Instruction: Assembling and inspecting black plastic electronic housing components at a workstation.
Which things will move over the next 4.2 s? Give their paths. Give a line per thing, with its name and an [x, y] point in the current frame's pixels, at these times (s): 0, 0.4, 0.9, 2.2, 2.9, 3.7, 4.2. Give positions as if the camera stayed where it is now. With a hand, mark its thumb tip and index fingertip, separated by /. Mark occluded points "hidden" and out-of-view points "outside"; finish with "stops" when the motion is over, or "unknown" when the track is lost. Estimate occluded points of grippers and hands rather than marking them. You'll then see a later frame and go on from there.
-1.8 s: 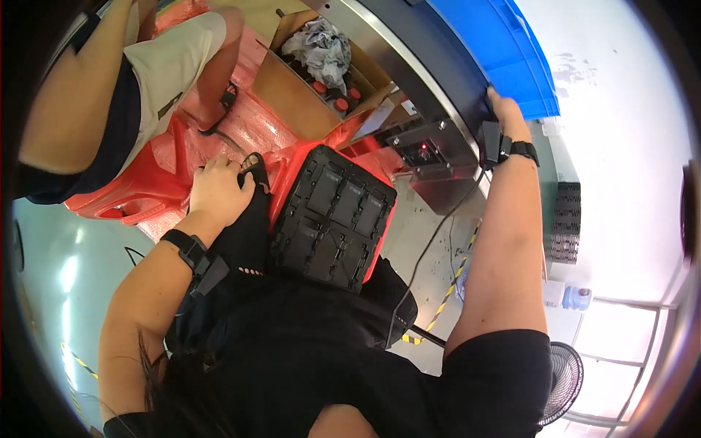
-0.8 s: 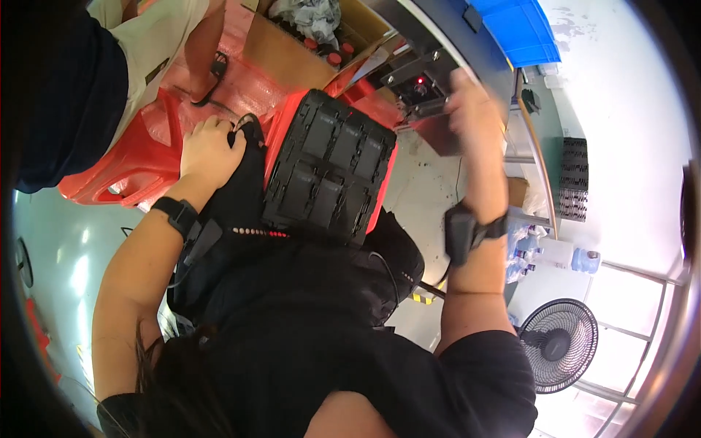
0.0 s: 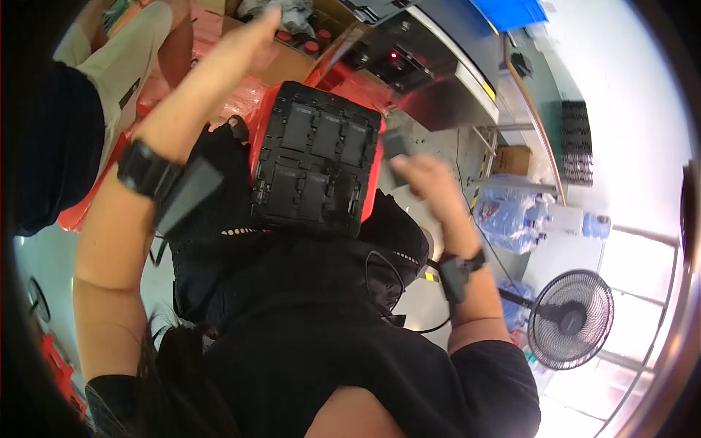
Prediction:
flat black rectangular component: [394, 146] [347, 204] [341, 197] hidden hidden hidden hidden
black plastic six-slot tray: [375, 9] [404, 18] [343, 114] [310, 158] [322, 156] stops
flat black rectangular component: hidden hidden hidden outside [487, 47] [314, 142] [326, 135]
flat black rectangular component: hidden hidden hidden outside outside [297, 35] [297, 128]
left hand: [272, 20]/[272, 37] outside [229, 116]/[242, 97] [255, 150]/[244, 153] [301, 2]/outside [435, 8]/outside [297, 158]/[306, 107]
right hand: [398, 161]/[410, 180] [351, 197]/[353, 212] [339, 188]/[348, 197] [344, 180]/[354, 187] [481, 28]/[490, 45] [320, 138]/[326, 153] [329, 175]/[329, 140]

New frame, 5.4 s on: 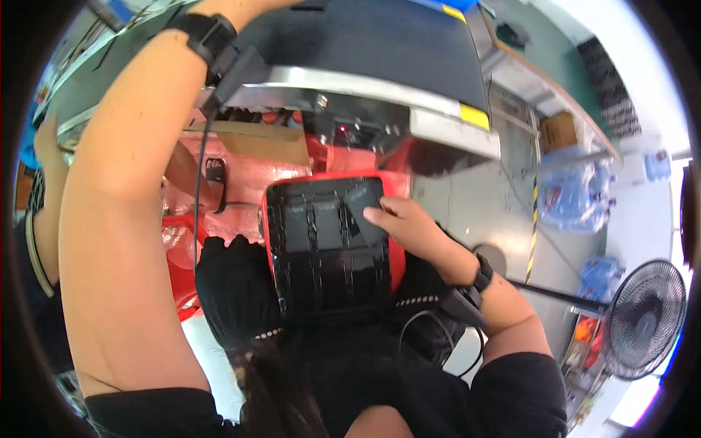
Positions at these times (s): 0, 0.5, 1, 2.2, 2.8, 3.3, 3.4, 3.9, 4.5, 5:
flat black rectangular component: [308, 4] [298, 158] [304, 284] [310, 285] [310, 285] [310, 285] [310, 285] [310, 285] hidden hidden
flat black rectangular component: hidden [226, 11] hidden [341, 284] [338, 286] [338, 286] [338, 286] [338, 286] hidden hidden
flat black rectangular component: hidden hidden hidden hidden [395, 11] [399, 247] [388, 272] [369, 266] hidden hidden
black plastic six-slot tray: hidden hidden hidden hidden [261, 124] [261, 124] [261, 124] [335, 124] [335, 230] [340, 231]
left hand: outside [367, 64]/[360, 11] [319, 313]/[310, 271] [323, 304]/[317, 271] [341, 322]/[354, 295] [333, 310]/[341, 291] [334, 271]/[333, 247] [266, 163]/[281, 153] [287, 242]/[281, 234] [297, 246]/[292, 235]
right hand: [369, 218]/[389, 227] [366, 230]/[382, 225] [375, 163]/[386, 171] [345, 275]/[369, 278] outside/[411, 11] [401, 239]/[422, 248] [389, 266]/[405, 277] [380, 294]/[392, 291] [384, 234]/[398, 238] [391, 234]/[395, 241]

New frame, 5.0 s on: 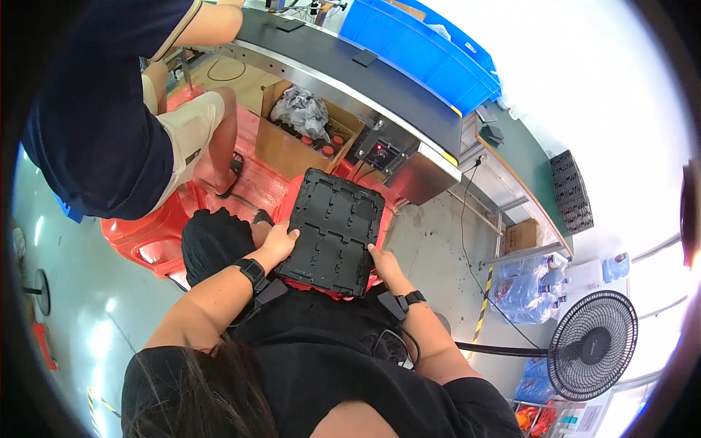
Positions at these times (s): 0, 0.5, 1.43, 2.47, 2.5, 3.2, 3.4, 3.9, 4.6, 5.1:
flat black rectangular component: [365, 57] [365, 57] [431, 100] [340, 205] stops
flat black rectangular component: [290, 25] [290, 25] hidden [315, 188] [315, 188] hidden hidden hidden [319, 197] [319, 197]
flat black rectangular component: hidden hidden hidden [369, 63] [369, 63] [427, 83] [349, 152] [366, 215] stops
flat black rectangular component: hidden hidden hidden hidden hidden [298, 40] [298, 40] [298, 40] [428, 95] [426, 135]
flat black rectangular component: hidden hidden hidden hidden hidden [268, 15] [268, 15] [268, 15] [268, 15] [342, 75]
left hand: [295, 230]/[292, 222] [296, 230]/[292, 223] [392, 83]/[391, 66] [325, 234]/[329, 196] [325, 233]/[328, 195] [351, 242]/[359, 216] [335, 243]/[345, 221] [337, 240]/[347, 220] [377, 125]/[385, 110] [370, 68]/[373, 51]
right hand: [370, 245]/[369, 258] [371, 242]/[372, 264] [436, 107]/[437, 125] [375, 172]/[379, 171] [382, 154]/[386, 154] [430, 92]/[432, 99] [371, 162]/[375, 167] [367, 214]/[371, 227] [425, 102]/[440, 113] [426, 138]/[419, 157]

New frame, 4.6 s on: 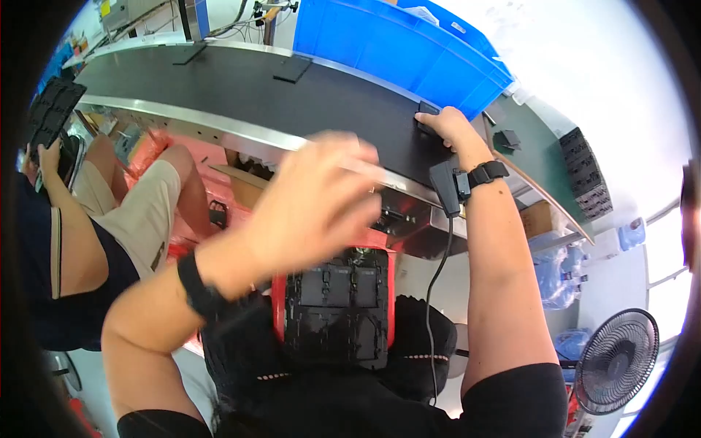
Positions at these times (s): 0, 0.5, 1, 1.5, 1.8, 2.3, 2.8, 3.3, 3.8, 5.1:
flat black rectangular component: [428, 118] [444, 223] [329, 332] [336, 338] [336, 338] [336, 338] [336, 338] hidden hidden hidden
flat black rectangular component: [292, 68] [310, 101] [374, 206] [305, 336] [308, 337] [308, 337] [308, 337] hidden hidden hidden
flat black rectangular component: [188, 54] [188, 54] [188, 54] [188, 54] [188, 54] [335, 199] [362, 339] hidden hidden hidden
black plastic six-slot tray: [53, 113] [53, 113] [53, 113] [53, 113] [53, 113] [53, 113] [309, 181] [337, 329] [336, 303] [339, 319]
flat black rectangular component: hidden hidden hidden hidden hidden hidden hidden [494, 343] [494, 343] [437, 122]
flat black rectangular component: hidden hidden hidden hidden hidden hidden hidden [180, 159] [180, 159] [331, 69]
left hand: [364, 208]/[371, 179] [336, 85]/[336, 57] [386, 209]/[392, 150] [313, 357]/[312, 319] [318, 354]/[318, 320] [303, 297]/[297, 268] [251, 135]/[265, 141] [273, 316]/[270, 302] [279, 277]/[273, 271] [329, 77]/[309, 80]
right hand: [419, 116]/[439, 124] [440, 210]/[431, 233] [328, 338]/[340, 344] [382, 282]/[392, 296] [385, 83]/[397, 103] [427, 148]/[440, 169] [363, 338]/[380, 342] [388, 324]/[380, 326] [365, 306]/[372, 316] [427, 112]/[440, 123]

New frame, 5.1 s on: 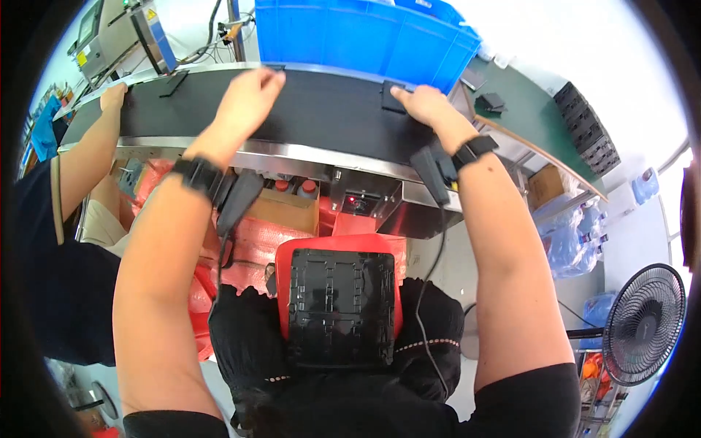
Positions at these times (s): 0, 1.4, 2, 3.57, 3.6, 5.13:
flat black rectangular component: [395, 96] [344, 282] stops
flat black rectangular component: [272, 72] [313, 278] stops
flat black rectangular component: [173, 84] [173, 84] [366, 87] [372, 282] stops
flat black rectangular component: hidden [159, 108] [238, 77] [318, 326] [320, 328] [315, 333]
flat black rectangular component: hidden hidden [155, 87] hidden hidden [370, 262]
left hand: [289, 79]/[275, 86] [321, 291]/[314, 269] [246, 62]/[227, 60] [317, 334]/[300, 332] [318, 335]/[304, 329] [282, 118]/[263, 118]
right hand: [397, 91]/[416, 100] [348, 122]/[369, 138] [366, 87]/[385, 96] [373, 309]/[374, 286] [373, 308]/[374, 288] [380, 276]/[396, 282]

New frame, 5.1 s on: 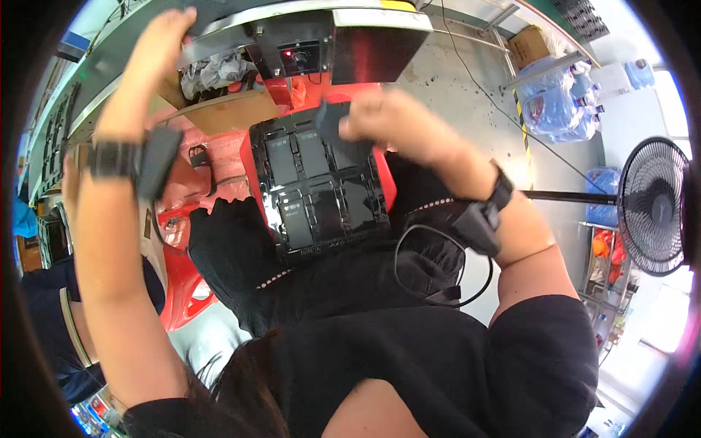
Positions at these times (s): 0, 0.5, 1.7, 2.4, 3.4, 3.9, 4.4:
flat black rectangular component: [332, 123] [352, 195] [350, 200] hidden hidden hidden hidden
flat black rectangular component: [208, 13] [321, 198] [321, 208] hidden hidden hidden hidden
black plastic six-slot tray: [57, 137] [57, 137] [132, 64] [319, 198] [321, 177] [319, 181] [311, 185]
left hand: [196, 18]/[181, 30] [320, 209]/[312, 214] [132, 71]/[155, 61] [272, 238]/[264, 231] [289, 213]/[274, 207] [291, 221]/[273, 211] [156, 57]/[166, 70]
right hand: [342, 131]/[365, 136] [356, 217]/[367, 203] [369, 230]/[358, 209] [364, 173]/[376, 175] [372, 167]/[376, 162] [415, 146]/[416, 147] outside

